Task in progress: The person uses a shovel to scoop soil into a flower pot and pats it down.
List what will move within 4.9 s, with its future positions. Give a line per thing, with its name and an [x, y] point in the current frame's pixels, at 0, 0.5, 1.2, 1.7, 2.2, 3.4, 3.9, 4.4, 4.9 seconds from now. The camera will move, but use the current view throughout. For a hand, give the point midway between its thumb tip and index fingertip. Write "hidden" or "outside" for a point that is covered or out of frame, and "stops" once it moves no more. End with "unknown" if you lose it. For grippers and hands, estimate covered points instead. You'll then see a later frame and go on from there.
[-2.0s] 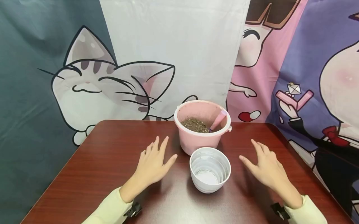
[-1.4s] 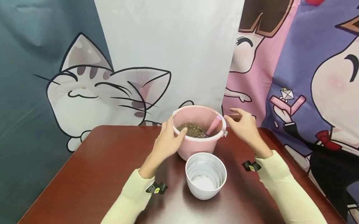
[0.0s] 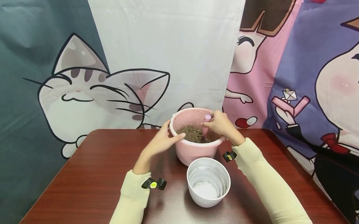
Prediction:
purple shovel with pink handle: [205, 131] [205, 129] [202, 129] [202, 126] [206, 124] [226, 129] [233, 148] [229, 171] [221, 168]
left hand: [177, 126] [178, 128] [178, 129] [177, 129] [173, 128] [194, 177] stops
right hand: [205, 124] [205, 123] [206, 118] [210, 116] [220, 116] [247, 121] [258, 140] [249, 160] [237, 157]

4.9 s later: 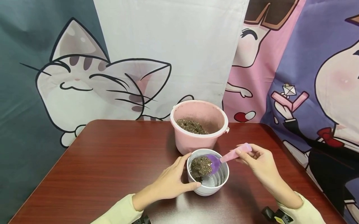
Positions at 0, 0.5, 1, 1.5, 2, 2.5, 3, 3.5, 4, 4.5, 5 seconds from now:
purple shovel with pink handle: [221, 160] [220, 156] [218, 156] [228, 137] [217, 108] [199, 105] [193, 111] [195, 116] [195, 120] [196, 122] [206, 118]
left hand: [196, 168] [196, 168] [196, 168] [183, 148] [176, 122] stops
right hand: [236, 150] [231, 147] [230, 145] [250, 122] [230, 99] [208, 96] [198, 101] [197, 106] [198, 109] [201, 110] [215, 105]

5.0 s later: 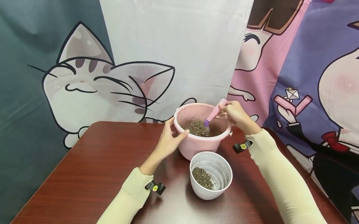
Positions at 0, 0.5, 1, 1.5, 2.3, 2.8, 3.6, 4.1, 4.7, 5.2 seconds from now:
purple shovel with pink handle: [209, 121] [215, 121] [220, 120] [230, 118] [240, 138] [233, 153] [230, 153] [231, 146] [221, 109] [203, 117]
left hand: [181, 124] [181, 124] [177, 123] [196, 151] [199, 168] [200, 167] [200, 167] [194, 156] [181, 125] [181, 125]
right hand: [218, 107] [230, 110] [238, 111] [249, 109] [260, 123] [250, 135] [243, 138] [247, 126] [237, 96] [208, 102]

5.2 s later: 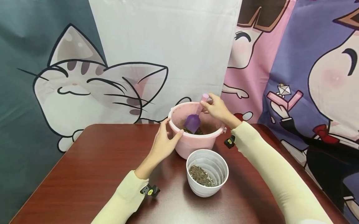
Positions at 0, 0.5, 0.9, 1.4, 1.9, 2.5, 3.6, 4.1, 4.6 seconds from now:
purple shovel with pink handle: [197, 115] [194, 119] [192, 121] [192, 122] [192, 123] [193, 122] [205, 116] [211, 117] [218, 117]
right hand: [202, 100] [196, 108] [194, 112] [193, 115] [195, 115] [199, 112] [218, 106] [224, 108] [230, 109]

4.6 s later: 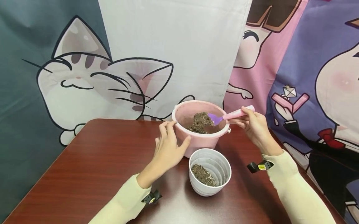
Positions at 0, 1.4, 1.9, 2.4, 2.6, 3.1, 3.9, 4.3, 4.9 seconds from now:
purple shovel with pink handle: [223, 118] [238, 152] [236, 151] [237, 147] [236, 148] [233, 147] [228, 118] [220, 107] [204, 111]
left hand: [183, 129] [201, 166] [201, 166] [201, 166] [201, 167] [202, 167] [183, 134] [177, 120] [179, 120]
right hand: [236, 110] [257, 141] [254, 139] [252, 136] [250, 137] [247, 135] [245, 106] [235, 96] [212, 100]

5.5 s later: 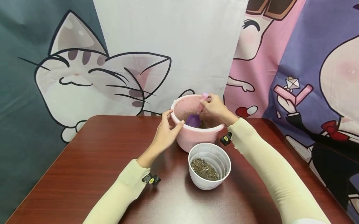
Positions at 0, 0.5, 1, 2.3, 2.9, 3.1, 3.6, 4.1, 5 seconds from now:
purple shovel with pink handle: [198, 113] [196, 114] [195, 116] [195, 118] [198, 113] [200, 113] [207, 109] [215, 108] [217, 108]
left hand: [177, 115] [177, 116] [177, 116] [177, 116] [178, 116] [177, 116] [177, 115] [177, 115] [179, 128]
right hand: [202, 99] [198, 104] [195, 107] [198, 107] [206, 100] [209, 99] [220, 96] [228, 97] [230, 98]

